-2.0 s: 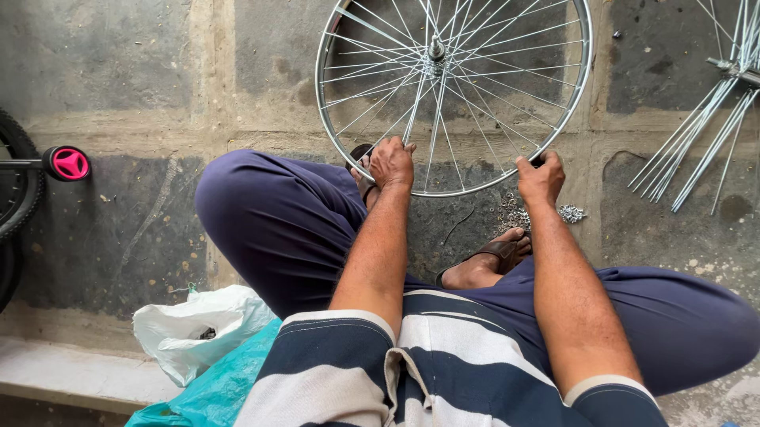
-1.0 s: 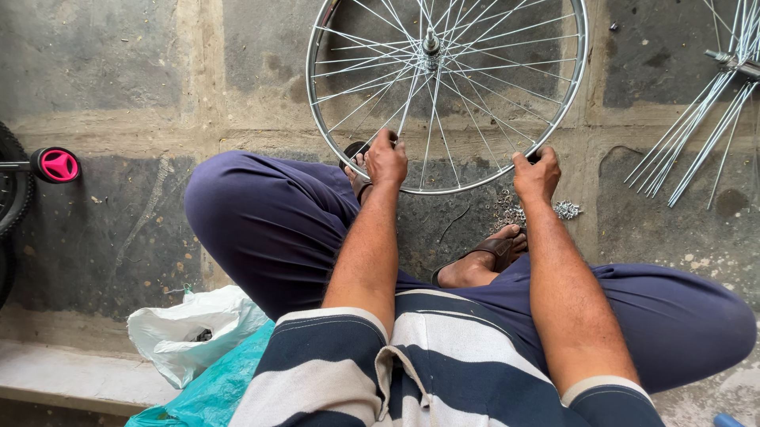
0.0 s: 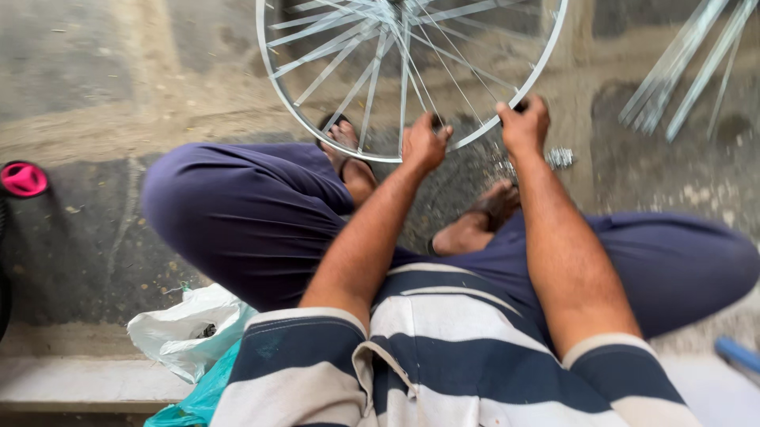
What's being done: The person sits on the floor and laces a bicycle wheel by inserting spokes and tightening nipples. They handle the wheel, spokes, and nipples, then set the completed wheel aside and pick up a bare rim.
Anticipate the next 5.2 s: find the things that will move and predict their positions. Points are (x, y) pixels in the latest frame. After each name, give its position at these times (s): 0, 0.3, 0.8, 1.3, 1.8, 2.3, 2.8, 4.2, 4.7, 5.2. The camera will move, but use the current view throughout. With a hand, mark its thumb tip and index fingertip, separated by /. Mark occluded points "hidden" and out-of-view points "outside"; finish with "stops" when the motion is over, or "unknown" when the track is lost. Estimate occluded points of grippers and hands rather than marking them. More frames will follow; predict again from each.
silver spoked bicycle wheel: (407, 42) (386, 69) (368, 60) (368, 50) (369, 46) (366, 50) (367, 44) (366, 54) (367, 51) (362, 41)
left hand: (449, 128)/(436, 123) (459, 128)/(446, 117) (455, 113)/(443, 104) (458, 114)/(458, 107) (463, 109)/(469, 102) (464, 109)/(467, 105) (458, 111)/(462, 103) (459, 110)/(448, 111) (459, 112)/(449, 112) (463, 118)/(446, 101)
right hand: (500, 105)/(513, 103) (521, 100)/(520, 97) (475, 154)/(470, 152) (504, 122)/(506, 119) (472, 97)/(482, 91) (490, 150)/(494, 146) (516, 111)/(513, 108) (465, 133)/(481, 124) (468, 130)/(479, 125) (465, 132)/(466, 122)

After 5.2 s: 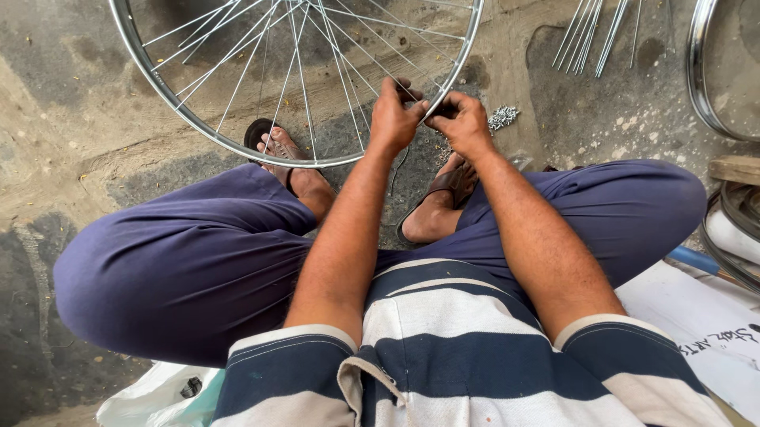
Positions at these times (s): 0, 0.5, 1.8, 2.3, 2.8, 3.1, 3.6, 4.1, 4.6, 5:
silver spoked bicycle wheel: (297, 38) (296, 48) (306, 61) (311, 58) (298, 33) (298, 36) (297, 36) (299, 39) (313, 58) (309, 61)
left hand: (425, 104)/(403, 89) (426, 101)/(404, 86) (424, 99)/(402, 89) (426, 93)/(400, 92) (437, 93)/(441, 95) (431, 103)/(435, 94) (429, 100)/(432, 91) (426, 105)/(429, 94) (380, 114)/(369, 94) (410, 105)/(398, 97)
right hand: (430, 118)/(429, 108) (482, 124)/(484, 117) (456, 114)/(460, 117) (448, 124)/(451, 120) (449, 93)/(452, 89) (436, 106)/(440, 99) (433, 106)/(433, 100) (439, 101)/(440, 97) (454, 85)/(457, 77) (434, 126)/(443, 114)

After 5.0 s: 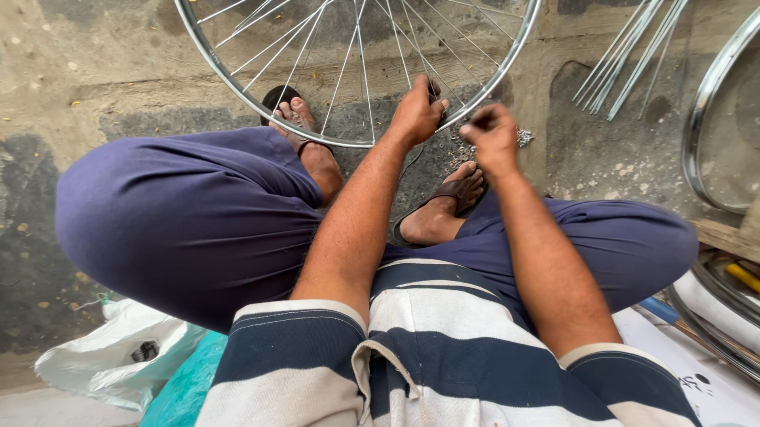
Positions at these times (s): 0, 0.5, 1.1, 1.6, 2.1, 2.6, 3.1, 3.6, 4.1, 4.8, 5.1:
silver spoked bicycle wheel: (356, 36) (354, 40) (358, 7) outside outside outside (367, 2) outside outside outside outside
left hand: (445, 102)/(434, 93) (450, 100)/(436, 95) (453, 97)/(439, 77) (460, 99)/(446, 79) (461, 103)/(447, 84) (460, 105)/(443, 88) (457, 102)/(443, 86) (467, 95)/(444, 84) (324, 25)/(325, 3) (396, 2)/(386, 6) (390, 49)/(393, 48)
right hand: (463, 128)/(474, 118) (456, 123)/(470, 125) (455, 114)/(459, 108) (454, 114)/(459, 107) (454, 115)/(459, 109) (452, 116)/(460, 108) (451, 116)/(462, 107) (478, 101)/(475, 101) (491, 85)/(501, 83) (479, 102)/(503, 93) (466, 99)/(478, 94)

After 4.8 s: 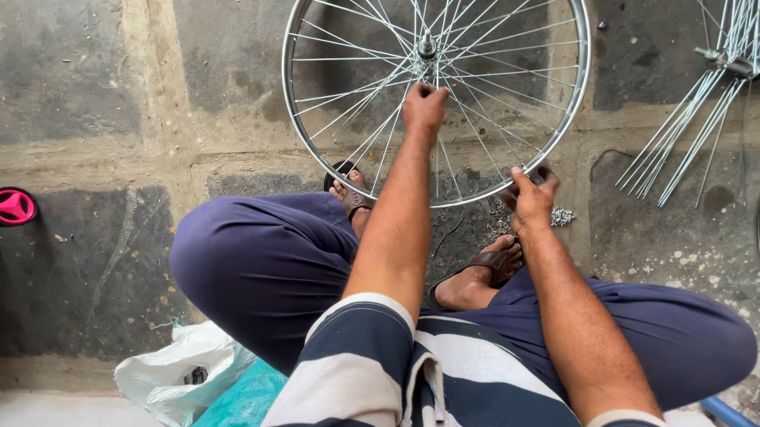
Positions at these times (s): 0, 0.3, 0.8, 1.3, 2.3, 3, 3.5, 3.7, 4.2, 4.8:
silver spoked bicycle wheel: (435, 68) (439, 65) (441, 90) (416, 116) (414, 113) (412, 111) (406, 86) (414, 91) (415, 93) (408, 100)
left hand: (446, 91)/(438, 93) (438, 125)/(441, 125) (459, 176)/(451, 178) (487, 166)/(473, 163) (488, 163)/(474, 159) (484, 164)/(475, 157) (492, 170)/(494, 164) (493, 172)/(498, 166) (488, 172)/(489, 164) (489, 161)/(483, 159)
right hand: (515, 173)/(539, 167) (503, 170)/(515, 167) (498, 170)/(512, 164) (510, 185)/(507, 180) (498, 195)/(504, 192) (505, 210)/(505, 217) (522, 166)/(522, 167) (502, 168)/(502, 169) (498, 173)/(498, 168) (503, 177)/(509, 164)

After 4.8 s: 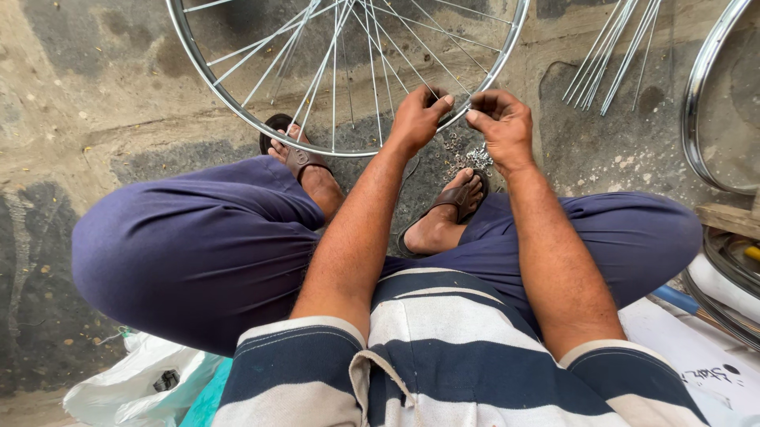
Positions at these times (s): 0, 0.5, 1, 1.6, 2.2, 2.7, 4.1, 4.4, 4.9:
silver spoked bicycle wheel: (348, 38) (353, 50) (351, 53) (351, 68) (364, 59) (362, 55) (363, 30) (370, 26) (340, 38)
left hand: (451, 97)/(444, 96) (448, 104)/(433, 103) (446, 106)/(432, 106) (448, 113)/(431, 94) (452, 107)/(432, 88) (452, 109)/(438, 87) (417, 97)/(425, 80) (416, 119)/(407, 108) (436, 120)/(427, 110)
right hand: (469, 115)/(474, 98) (453, 128)/(471, 124) (453, 125)/(470, 124) (465, 139)/(465, 131) (468, 135)/(469, 136) (466, 135)/(468, 134) (485, 142)/(487, 146) (483, 134)/(491, 140) (503, 116)/(500, 110)

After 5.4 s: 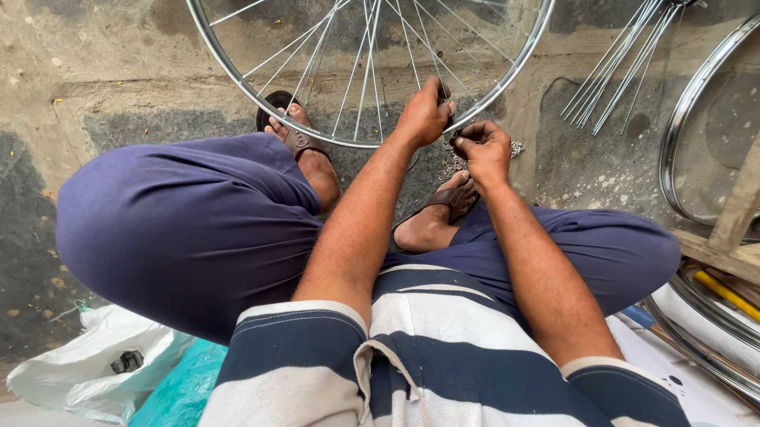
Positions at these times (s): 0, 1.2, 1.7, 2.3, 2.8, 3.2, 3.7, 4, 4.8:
silver spoked bicycle wheel: (369, 36) (381, 3) outside outside outside outside outside outside outside
left hand: (452, 104)/(443, 94) (458, 110)/(441, 90) (455, 110)/(438, 85) (453, 110)/(437, 88) (456, 113)/(441, 90) (463, 113)/(445, 83) (459, 108)/(443, 86) (397, 60)/(369, 22) (367, 74)/(361, 40)
right hand: (457, 139)/(462, 132) (457, 127)/(461, 116) (453, 121)/(457, 120) (453, 122)/(457, 121) (453, 125)/(459, 121) (459, 122)/(466, 119) (468, 119)/(471, 120) (468, 118)/(476, 122) (466, 112)/(477, 109)

